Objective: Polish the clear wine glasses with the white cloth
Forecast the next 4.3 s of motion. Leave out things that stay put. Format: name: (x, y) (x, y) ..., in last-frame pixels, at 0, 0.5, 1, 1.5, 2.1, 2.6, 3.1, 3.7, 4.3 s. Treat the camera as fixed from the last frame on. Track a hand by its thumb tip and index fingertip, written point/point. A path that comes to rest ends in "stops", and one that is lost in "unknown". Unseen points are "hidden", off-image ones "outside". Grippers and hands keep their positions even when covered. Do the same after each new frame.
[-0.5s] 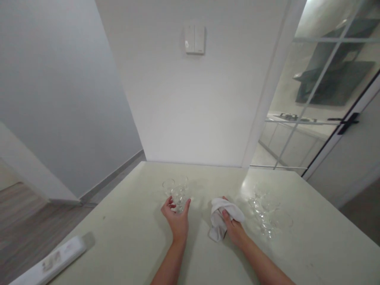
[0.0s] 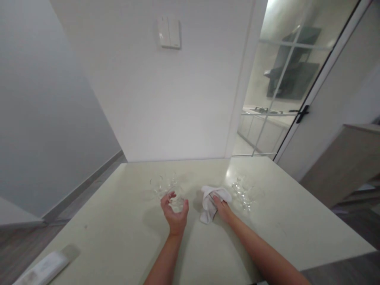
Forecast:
white cloth: (212, 200) (212, 194) (208, 194) (211, 196) (215, 197) (219, 195) (211, 209) (212, 214) (211, 214)
clear wine glass: (176, 205) (204, 205) (197, 204) (203, 219) (194, 204) (200, 206) (200, 202) (203, 208) (202, 208)
left hand: (185, 200)/(172, 194) (210, 206)/(207, 202) (204, 203)/(201, 198) (212, 215)/(211, 208) (201, 202)/(195, 198) (206, 209)/(203, 201) (198, 205)/(197, 190) (200, 204)/(197, 203) (203, 211)/(200, 211)
right hand: (214, 197)/(211, 196) (207, 207)/(203, 200) (207, 204)/(204, 193) (211, 194)/(206, 199) (222, 192)/(211, 190) (227, 190)/(214, 189) (212, 201)/(206, 192) (214, 195)/(213, 192) (214, 193)/(209, 195)

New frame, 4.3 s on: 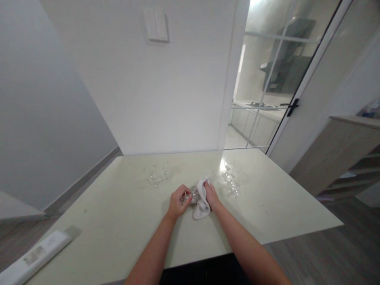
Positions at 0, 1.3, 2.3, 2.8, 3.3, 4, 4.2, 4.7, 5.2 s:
left hand: (192, 196)/(190, 197) (182, 186)/(185, 192) (176, 184)/(180, 191) (180, 185)/(182, 192) stops
right hand: (204, 181)/(200, 184) (193, 197)/(199, 182) (196, 192)/(197, 184) (195, 200)/(194, 194) (195, 197)/(195, 197) (197, 197)/(196, 195) (198, 200)/(196, 194) (196, 196)/(197, 197) (194, 200)/(192, 195)

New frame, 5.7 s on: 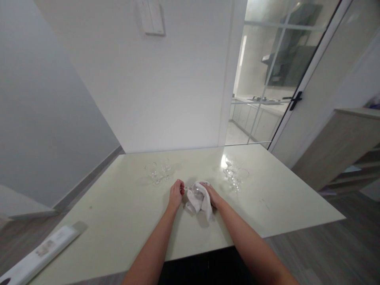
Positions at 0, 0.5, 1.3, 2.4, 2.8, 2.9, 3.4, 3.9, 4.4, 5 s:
white cloth: (201, 199) (203, 196) (200, 205) (199, 205) (199, 204) (199, 205) (199, 205) (198, 199) (196, 200) (200, 210)
clear wine glass: (194, 190) (195, 178) (192, 185) (191, 185) (190, 184) (189, 184) (189, 184) (177, 178) (177, 181) (210, 168)
left hand: (180, 181)/(184, 188) (188, 183)/(187, 186) (192, 188)/(190, 180) (189, 185)/(187, 177) (187, 183)/(187, 178) (190, 185)/(187, 178) (191, 184)/(187, 176) (178, 179)/(174, 172) (182, 180)/(170, 172) (216, 167)/(207, 158)
right hand: (201, 183)/(198, 186) (199, 185)/(197, 182) (191, 198)/(191, 193) (192, 196)/(190, 194) (191, 198)/(190, 193) (191, 198)/(190, 193) (192, 197)/(191, 195) (201, 181)/(197, 181) (196, 190)/(194, 189) (193, 194)/(191, 195)

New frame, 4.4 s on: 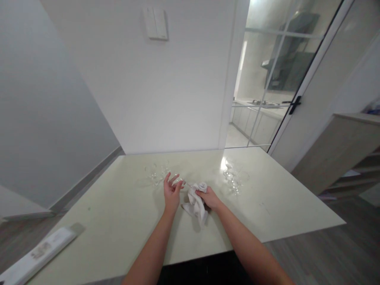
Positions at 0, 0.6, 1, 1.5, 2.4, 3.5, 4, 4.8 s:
white cloth: (196, 203) (200, 213) (199, 219) (200, 220) (206, 191) (203, 193) (205, 194) (205, 197)
clear wine glass: (177, 183) (211, 170) (218, 169) (218, 170) hidden hidden hidden (214, 171)
clear wine glass: (167, 170) (167, 170) (167, 170) (167, 170) (167, 170) (174, 173) (195, 183) (201, 185)
left hand: (182, 182)/(170, 173) (216, 169)/(207, 160) (223, 168)/(215, 159) (224, 168)/(216, 159) (208, 193)/(207, 191) (176, 176)/(172, 171) (199, 188)/(195, 177) (200, 190)/(200, 182)
right hand: (195, 192)/(194, 192) (192, 197)/(190, 197) (192, 198)/(189, 193) (191, 197)/(189, 193) (218, 177)/(199, 181) (221, 177)/(201, 177) (218, 176)/(199, 179) (208, 179)/(206, 179)

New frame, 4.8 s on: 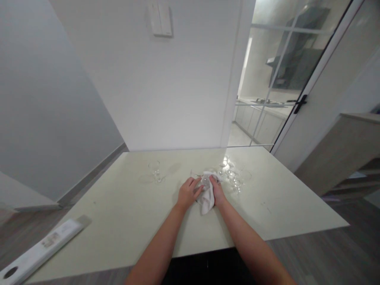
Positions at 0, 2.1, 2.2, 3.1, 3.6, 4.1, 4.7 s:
white cloth: (207, 195) (210, 191) (208, 193) (207, 195) (200, 193) (203, 197) (198, 194)
clear wine glass: (203, 183) (199, 181) (193, 178) (195, 180) (186, 176) (192, 177) (183, 176)
left hand: (202, 188)/(202, 180) (207, 193)/(199, 194) (204, 189)/(196, 192) (202, 192)/(196, 191) (200, 186)/(194, 188) (205, 190)/(196, 191) (196, 183)/(190, 187)
right hand: (210, 177)/(208, 177) (212, 179)/(207, 184) (211, 181)/(206, 185) (205, 179)/(199, 187) (202, 183)/(195, 186) (206, 179)/(198, 189) (200, 187)/(196, 187)

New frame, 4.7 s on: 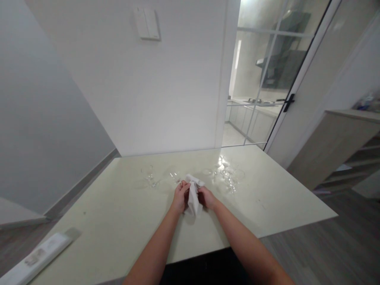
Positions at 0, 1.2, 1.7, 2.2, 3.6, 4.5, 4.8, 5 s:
white cloth: (194, 196) (203, 191) (203, 195) (201, 191) (203, 195) (197, 194) stops
clear wine glass: (177, 179) (191, 182) (197, 182) (198, 186) (197, 187) (192, 187) stops
left hand: (191, 185)/(185, 190) (194, 185)/(196, 185) (199, 190)/(198, 192) (200, 193)/(198, 195) (190, 186)/(190, 188) (181, 180)/(186, 185) (181, 180)/(185, 185) (178, 180)/(182, 185)
right hand: (196, 189)/(191, 189) (207, 177)/(196, 185) (204, 179)/(196, 186) (204, 181)/(200, 180) (204, 178)/(203, 181) (194, 192)/(200, 176) (203, 181)/(201, 180) (201, 183)/(200, 180)

